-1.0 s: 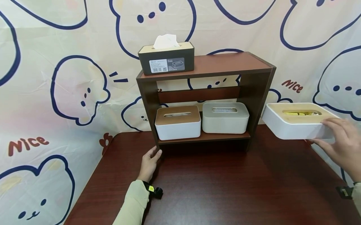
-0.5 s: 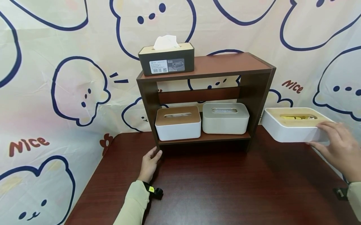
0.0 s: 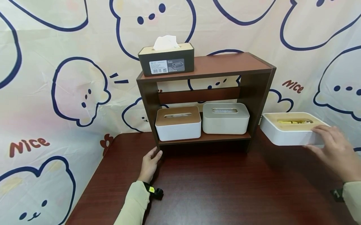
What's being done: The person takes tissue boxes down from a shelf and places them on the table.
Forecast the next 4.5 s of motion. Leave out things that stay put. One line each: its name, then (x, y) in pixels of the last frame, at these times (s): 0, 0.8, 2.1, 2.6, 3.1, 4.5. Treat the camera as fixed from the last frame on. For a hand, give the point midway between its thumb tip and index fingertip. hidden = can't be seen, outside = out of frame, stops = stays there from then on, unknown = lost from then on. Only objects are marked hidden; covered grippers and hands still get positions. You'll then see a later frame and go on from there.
white tissue box with light wooden lid and yellow pack: (294, 129) (291, 133) (286, 140) (284, 141) (283, 142) (280, 141)
right hand: (304, 135) (302, 142) (297, 148) (295, 149) (293, 150) (289, 148)

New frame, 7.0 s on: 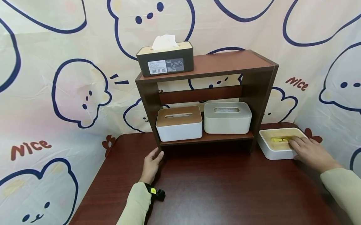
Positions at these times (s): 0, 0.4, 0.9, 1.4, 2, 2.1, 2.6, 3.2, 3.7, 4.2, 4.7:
white tissue box with light wooden lid and yellow pack: (283, 143) (282, 142) (263, 151) stops
right hand: (289, 151) (287, 151) (281, 147) (278, 141) (269, 135) (267, 133) (256, 127) (240, 118) (226, 113) (216, 111) (207, 106)

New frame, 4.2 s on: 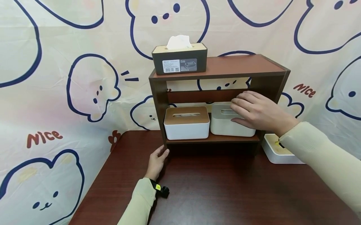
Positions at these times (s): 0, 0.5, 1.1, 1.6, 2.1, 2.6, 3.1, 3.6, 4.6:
right hand: (227, 112) (218, 107) (207, 103) (198, 100) (194, 95) (189, 86) (187, 77) (182, 71) unknown

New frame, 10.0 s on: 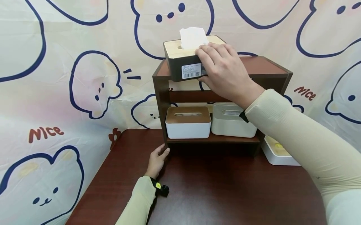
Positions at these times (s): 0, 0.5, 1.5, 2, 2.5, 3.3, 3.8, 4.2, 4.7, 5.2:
black tissue box with wooden lid: (196, 58) (197, 60) (204, 64) (209, 61) (212, 63) (219, 67) (221, 69) (222, 71) (225, 72) (231, 73)
right hand: (194, 65) (195, 65) (203, 70) (208, 68) (211, 70) (218, 75) (220, 77) (223, 78) (225, 80) (230, 81)

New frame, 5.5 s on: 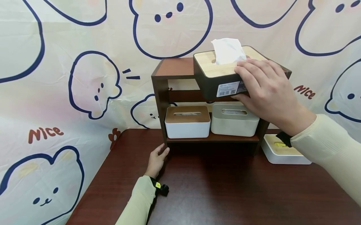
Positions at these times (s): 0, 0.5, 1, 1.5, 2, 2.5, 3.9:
black tissue box with wooden lid: (232, 72) (239, 74) (247, 76) (253, 79) (260, 81) (266, 85) (275, 97)
right hand: (232, 81) (239, 84) (247, 87) (254, 89) (261, 93) (266, 96) (278, 107)

